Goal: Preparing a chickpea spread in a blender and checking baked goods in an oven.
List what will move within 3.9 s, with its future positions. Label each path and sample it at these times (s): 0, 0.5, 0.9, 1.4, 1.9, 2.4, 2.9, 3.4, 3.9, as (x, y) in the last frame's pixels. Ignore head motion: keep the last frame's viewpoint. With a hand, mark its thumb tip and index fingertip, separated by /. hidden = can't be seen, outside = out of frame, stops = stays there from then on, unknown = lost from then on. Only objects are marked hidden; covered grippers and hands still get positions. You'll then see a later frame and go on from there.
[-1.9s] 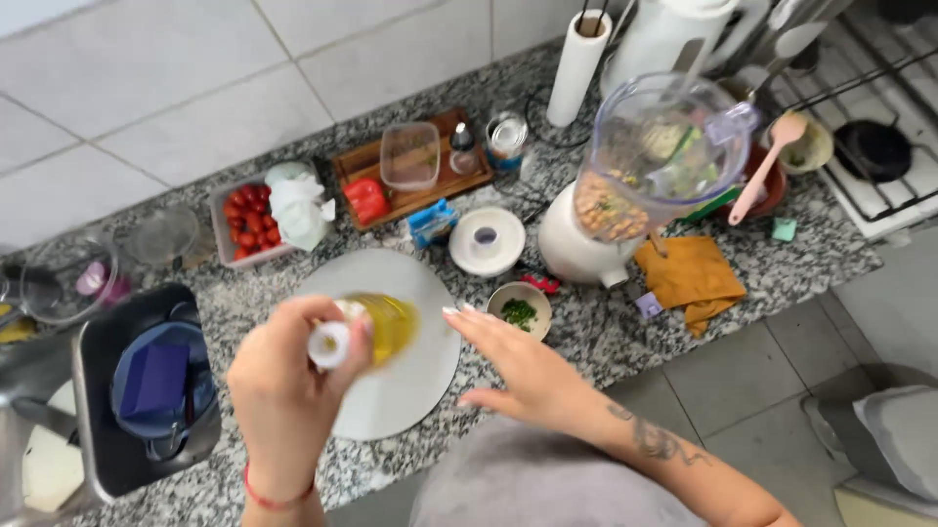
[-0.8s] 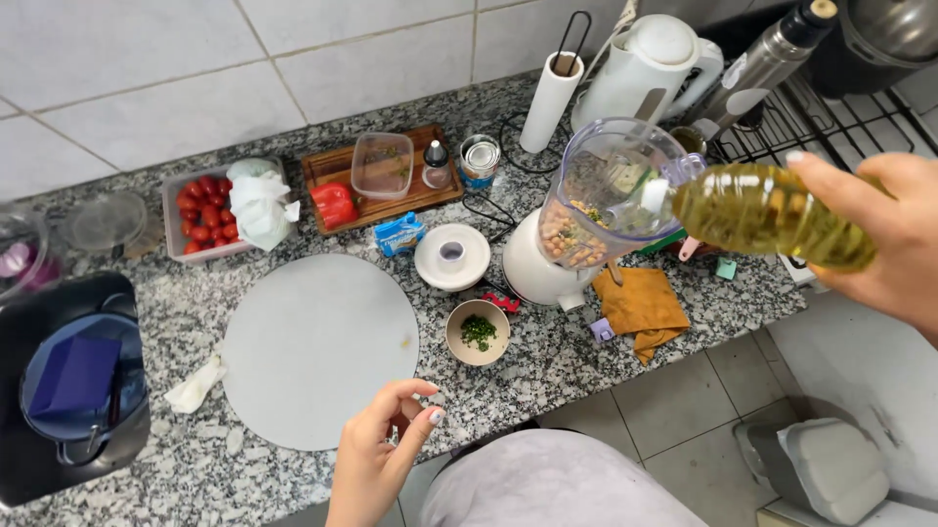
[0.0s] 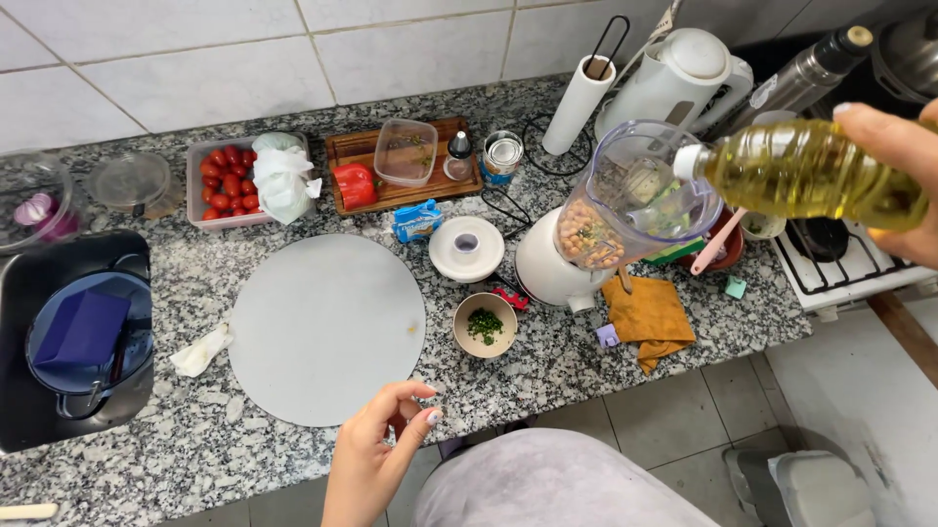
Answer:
plastic bottle of yellow oil: (806, 171) (796, 197) (795, 143) (827, 166) (810, 184) (821, 139) (803, 147) (812, 172) (788, 171)
right hand: (847, 205)/(837, 123) (842, 220)/(830, 135) (845, 186)/(833, 94) (870, 211)/(856, 124) (851, 213)/(837, 126) (869, 190)/(864, 83) (861, 207)/(839, 96) (872, 235)/(852, 117) (847, 240)/(830, 112)

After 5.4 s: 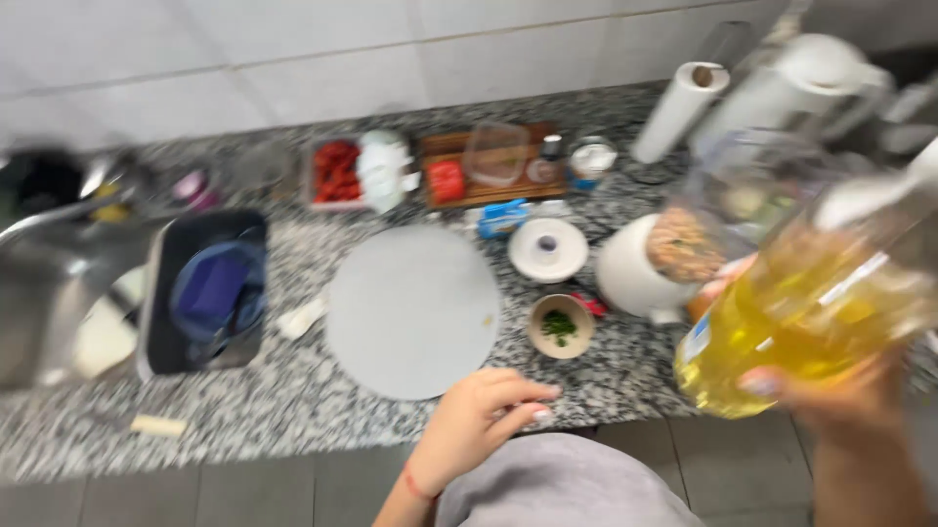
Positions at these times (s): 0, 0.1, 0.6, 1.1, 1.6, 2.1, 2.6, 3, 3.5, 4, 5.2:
plastic bottle of yellow oil: (799, 307) (661, 324) (402, 259) (367, 239) (364, 247) stops
left hand: (543, 416)/(548, 388) (549, 413)/(535, 340) (428, 261)/(374, 237) (396, 251)/(332, 227) (424, 388)/(431, 395) (459, 486)/(445, 483) outside outside outside outside outside
right hand: (732, 373)/(776, 253) (612, 384)/(644, 293) (472, 340)/(482, 251) (539, 357)/(534, 323) (566, 368)/(569, 368) (559, 458)/(559, 453) outside outside outside outside outside

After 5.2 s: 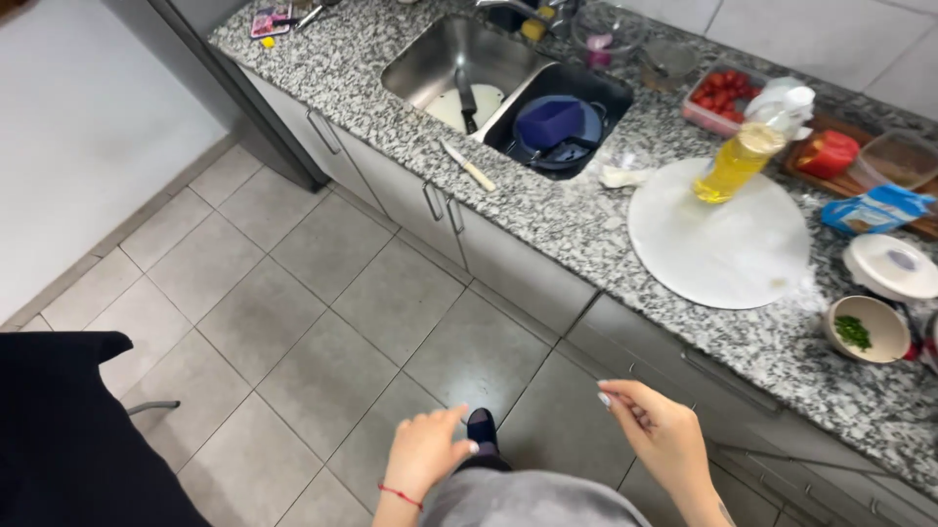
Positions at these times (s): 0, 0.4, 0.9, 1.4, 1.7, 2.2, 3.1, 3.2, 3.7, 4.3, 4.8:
left hand: (471, 450)/(462, 408) (405, 387)/(399, 351) (417, 372)/(422, 343) (456, 387)/(464, 350) (519, 418)/(528, 378) (692, 525)/(706, 482) outside outside (931, 493)/(920, 456) (883, 387)/(885, 304) (883, 315)/(873, 279)
right hand: (611, 398)/(609, 380) (516, 344)/(518, 329) (523, 358)/(526, 345) (592, 403)/(594, 395) (690, 474)/(694, 464) outside outside outside outside outside outside

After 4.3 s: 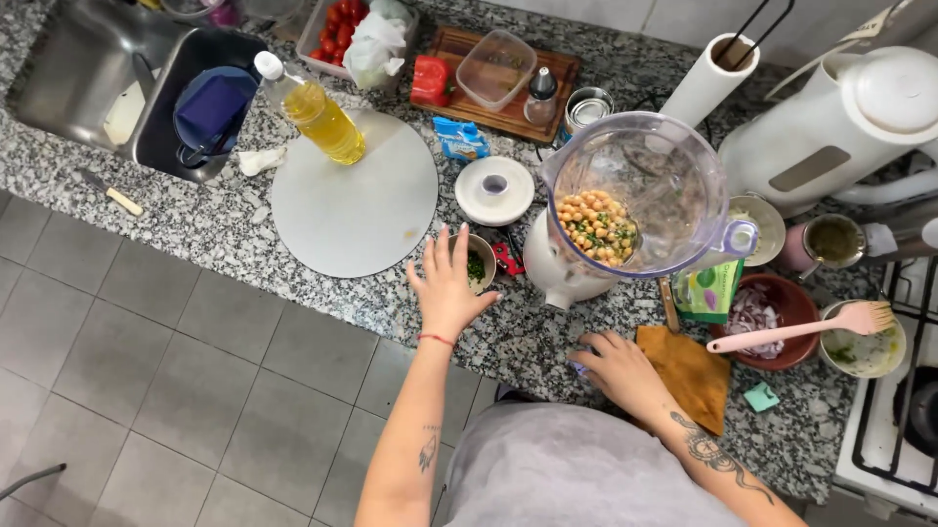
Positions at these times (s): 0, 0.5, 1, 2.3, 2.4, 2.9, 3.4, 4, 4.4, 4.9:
round white blender lid: (494, 190) (494, 190) (497, 188) (649, 189) (652, 186) (654, 190) (666, 199) stops
black blender plug with cord: hidden hidden hidden hidden hidden hidden (489, 190) outside outside outside
left hand: (497, 301)/(460, 229) (486, 232)/(467, 201) (504, 191)/(480, 179) (676, 193)/(644, 155) (677, 204)/(649, 161) (664, 224)/(674, 157) (485, 217)/(500, 211) outside (731, 245)/(885, 73) (589, 296)/(568, 151)
right hand: (588, 382)/(569, 359) (612, 367)/(600, 336) (622, 373)/(616, 346) (718, 248)/(737, 200) (734, 225)/(720, 203) (739, 203)/(721, 219) (743, 217)/(731, 226) outside outside outside

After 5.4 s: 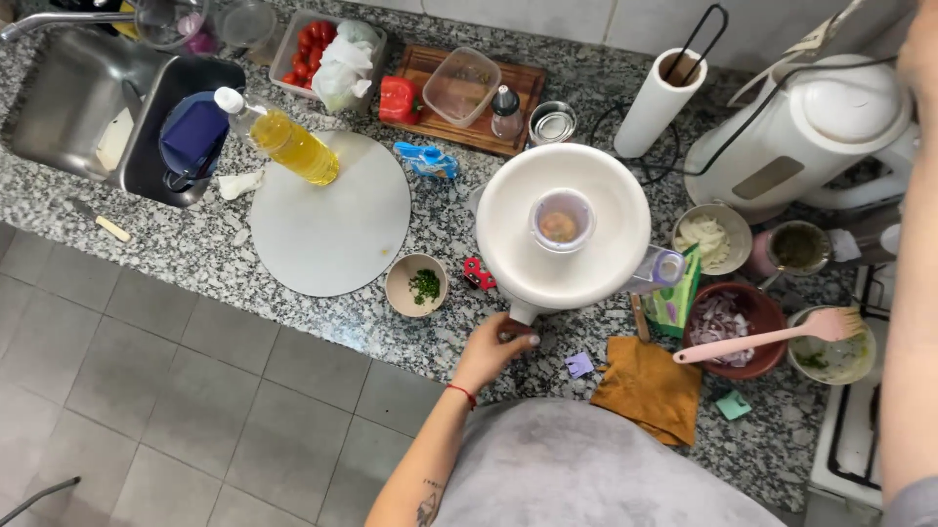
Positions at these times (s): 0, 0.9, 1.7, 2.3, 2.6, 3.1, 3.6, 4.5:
orange cloth: (648, 388) (648, 388) (648, 388) (655, 376) (668, 457) outside outside (777, 466)
black oven door: hidden hidden hidden (804, 496) (854, 515) outside outside outside
left hand: (531, 339)/(520, 326) (501, 354)/(496, 347) (571, 417)/(560, 415) (644, 408)/(663, 392) unknown
right hand: outside outside outside outside (817, 487)/(821, 472) outside outside (793, 466)/(785, 470)

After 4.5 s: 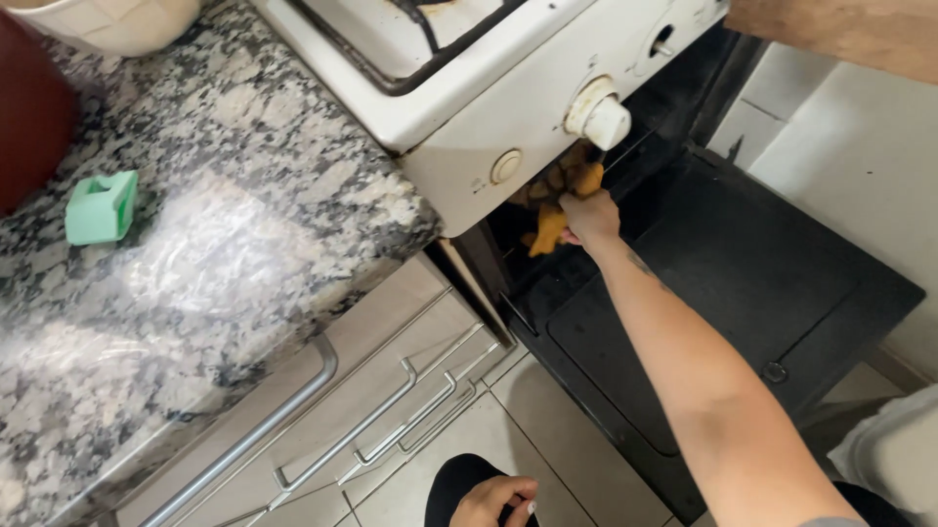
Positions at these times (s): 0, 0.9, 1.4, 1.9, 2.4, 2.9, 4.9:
orange cloth: (561, 212) (689, 356) (682, 355) (674, 351) (669, 351) (667, 348) (591, 204)
metal baking tray of toasted pieces: (554, 176) (682, 260) (674, 262) (661, 253) (653, 256) (655, 256) (601, 136)
toasted bread piece: hidden (668, 267) (661, 257) (650, 255) (650, 250) (671, 250) hidden
left hand: (529, 504)/(528, 484) (668, 279)/(654, 251) (662, 269)/(641, 257) (635, 239)/(624, 234) (637, 263)/(642, 242) (651, 264)/(664, 244) (545, 503)/(562, 498)
right hand: (560, 192)/(572, 206) (709, 357)/(720, 356) (705, 354)/(717, 353) (698, 350)/(706, 341) (690, 351)/(701, 344) (690, 347)/(698, 343) (608, 200)/(607, 205)

